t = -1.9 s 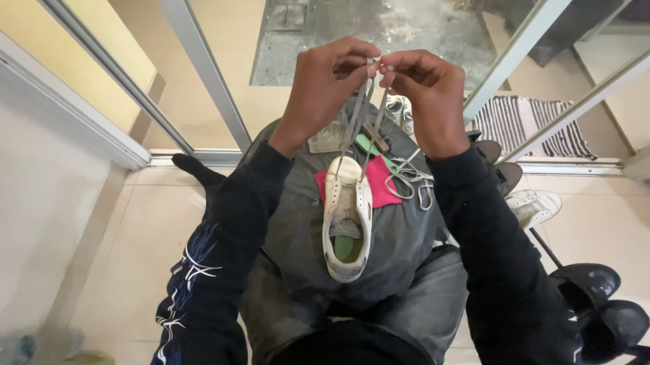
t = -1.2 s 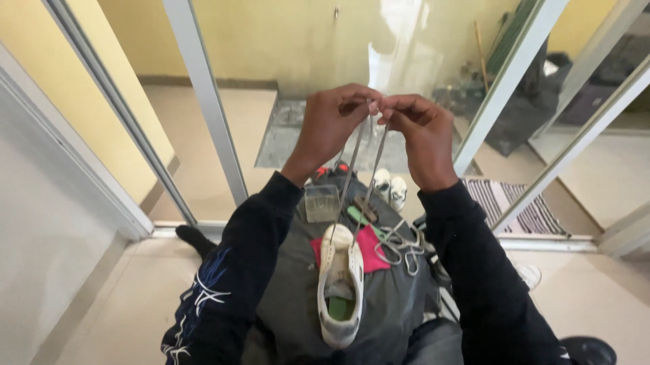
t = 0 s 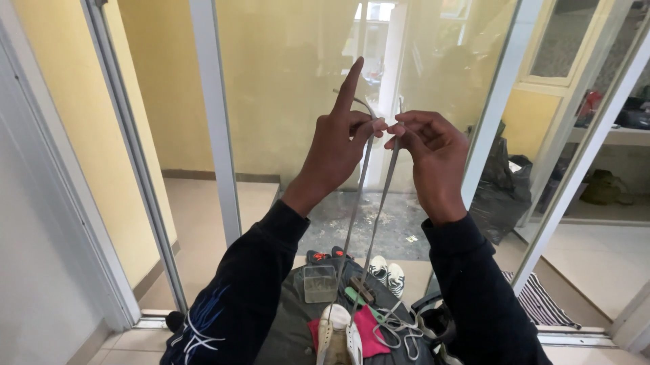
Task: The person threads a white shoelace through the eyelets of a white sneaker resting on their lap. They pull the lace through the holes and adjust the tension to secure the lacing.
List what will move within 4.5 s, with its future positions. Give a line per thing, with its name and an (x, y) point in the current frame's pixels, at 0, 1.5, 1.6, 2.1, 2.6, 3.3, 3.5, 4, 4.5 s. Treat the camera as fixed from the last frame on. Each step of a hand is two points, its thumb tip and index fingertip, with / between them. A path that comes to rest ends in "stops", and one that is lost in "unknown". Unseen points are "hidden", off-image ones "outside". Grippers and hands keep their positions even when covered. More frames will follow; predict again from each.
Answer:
white shoelace: (366, 218) (370, 218) (366, 219) (343, 277) (343, 295) (344, 321) (345, 321) (350, 319) (337, 324)
white sneaker with green insole: (338, 341) (338, 341) (338, 341) (338, 341) (338, 341) (334, 314) stops
left hand: (375, 124)/(358, 60) (372, 133)/(377, 140) (363, 134)/(369, 145) (325, 213)/(326, 219) (321, 289)/(317, 285) (335, 329)/(348, 317) (332, 328)/(347, 320) (331, 323)/(343, 318) (295, 314)/(308, 312)
right hand: (394, 125)/(397, 118) (399, 126)/(399, 125) (400, 131)/(399, 130) (368, 203)/(369, 202) (367, 286)/(362, 282) (360, 325)/(354, 318) (359, 319)/(354, 319) (372, 317)/(365, 315) (366, 314)/(361, 312)

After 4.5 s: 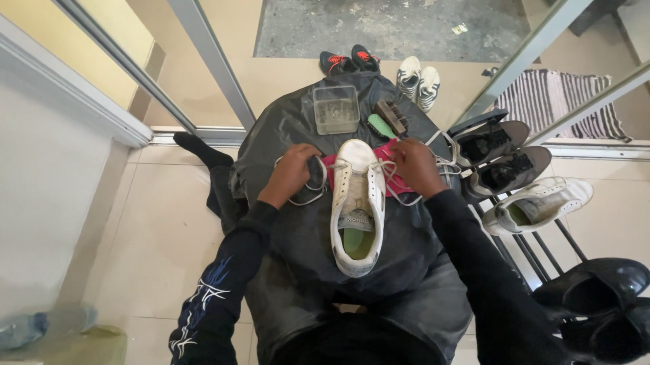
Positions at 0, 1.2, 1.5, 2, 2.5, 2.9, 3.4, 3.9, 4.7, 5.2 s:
white shoelace: (357, 167) (361, 166) (374, 133) (432, 52) (485, 7) outside outside outside (395, 176) (345, 219)
left hand: (304, 159)/(321, 155) (366, 124)/(366, 121) (396, 58)/(393, 48) outside unknown
right hand: (395, 154)/(389, 152) (376, 132)/(375, 125) (399, 52)/(404, 43) outside unknown

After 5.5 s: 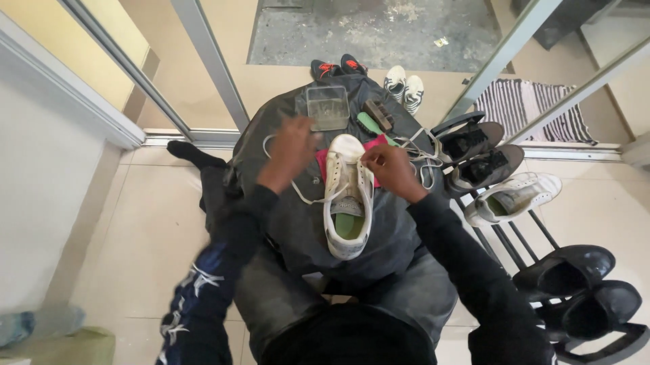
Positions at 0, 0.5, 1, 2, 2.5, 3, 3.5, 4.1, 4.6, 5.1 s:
white shoelace: (340, 185) (345, 166) (339, 153) (341, 143) (336, 144) (342, 144) (340, 148) (340, 151) (334, 157) (342, 154)
white sneaker with green insole: (347, 197) (351, 191) (350, 165) (348, 112) (349, 118) (345, 121) (348, 133) (344, 134) (348, 144) (345, 142)
left hand: (319, 136)/(316, 125) (343, 168)/(331, 168) (315, 175)/(329, 155) (342, 149)/(345, 146) (325, 143)/(325, 145) (337, 158)/(341, 153) (333, 159)/(330, 157) (337, 161)/(342, 154) (304, 168)/(307, 165) (328, 164)/(331, 161)
right hand: (363, 163)/(360, 157) (356, 167)/(352, 162) (355, 164)/(352, 161) (349, 151)/(346, 150) (349, 151)/(345, 153) (345, 153)/(352, 158) (347, 166)/(355, 168) (355, 173)/(361, 165) (374, 169)/(377, 163) (374, 165)/(379, 162)

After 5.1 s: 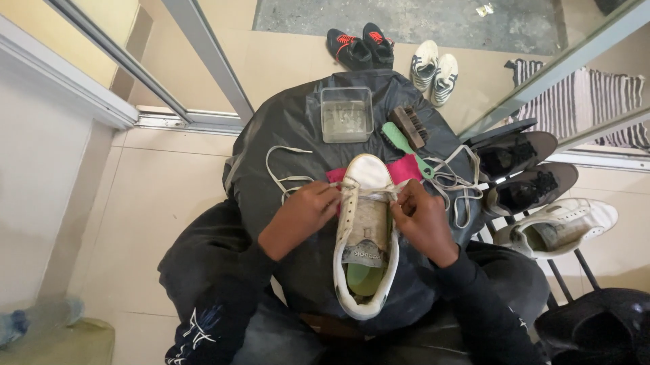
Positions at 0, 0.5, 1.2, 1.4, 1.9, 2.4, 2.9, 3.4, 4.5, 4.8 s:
left hand: (338, 203)/(342, 199) (327, 205)/(338, 187) (335, 204)/(337, 201) (322, 207)/(326, 205) (342, 202)/(349, 188) (342, 203)/(342, 195) (311, 204)/(309, 205) (349, 200)/(357, 194) (347, 200)/(352, 198) (342, 202)/(353, 201)

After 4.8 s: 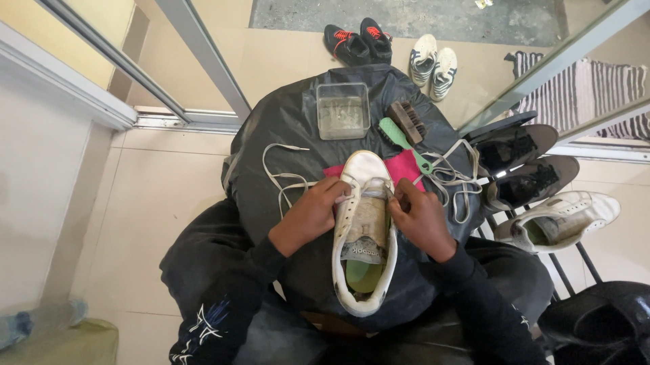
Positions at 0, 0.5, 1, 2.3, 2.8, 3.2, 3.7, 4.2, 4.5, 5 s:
white shoelace: (357, 184) (360, 186) (357, 186) (354, 185) (356, 184) (370, 183) (374, 187) (373, 186) (367, 180) (372, 185)
left hand: (340, 199)/(351, 198) (326, 213)/(364, 187) (347, 200)/(351, 197) (327, 192)/(336, 173) (331, 175)/(340, 168) (366, 184)/(375, 176) (372, 192)/(373, 183) (358, 181)/(365, 179) (330, 170)/(337, 169) (360, 186)/(365, 164)
right hand: (395, 201)/(400, 202) (394, 202)/(400, 203) (393, 202)/(401, 204) (393, 203)/(398, 203) (388, 201)/(396, 205) (388, 183)/(387, 168) (376, 189)/(374, 183) (382, 192)/(380, 185) (406, 187)/(408, 182) (388, 198)/(388, 193)

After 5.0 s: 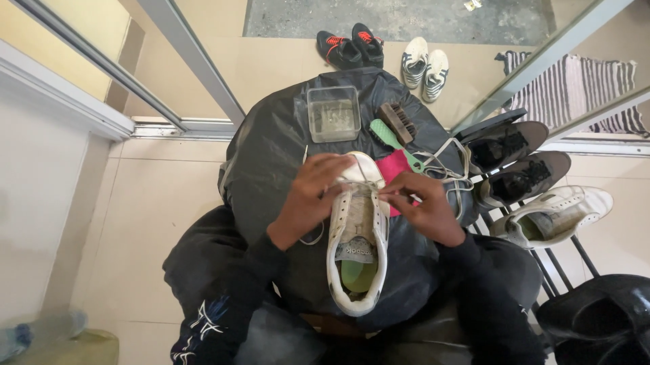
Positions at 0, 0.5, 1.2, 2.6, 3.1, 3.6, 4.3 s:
white shoelace: (362, 184) (356, 182) (330, 159) (336, 177) (332, 175) (330, 176) (323, 177)
left hand: (351, 185)/(354, 163) (326, 169)/(332, 175) (272, 143)/(271, 140) (368, 210)/(373, 189) (363, 197)/(366, 189) (359, 197)/(367, 193) (368, 201)/(372, 198)
right hand: (379, 195)/(379, 191) (382, 191)/(384, 185) (411, 167)/(410, 160) (371, 198)/(370, 194) (377, 196)/(375, 191) (366, 214)/(379, 201) (393, 205)/(385, 198)

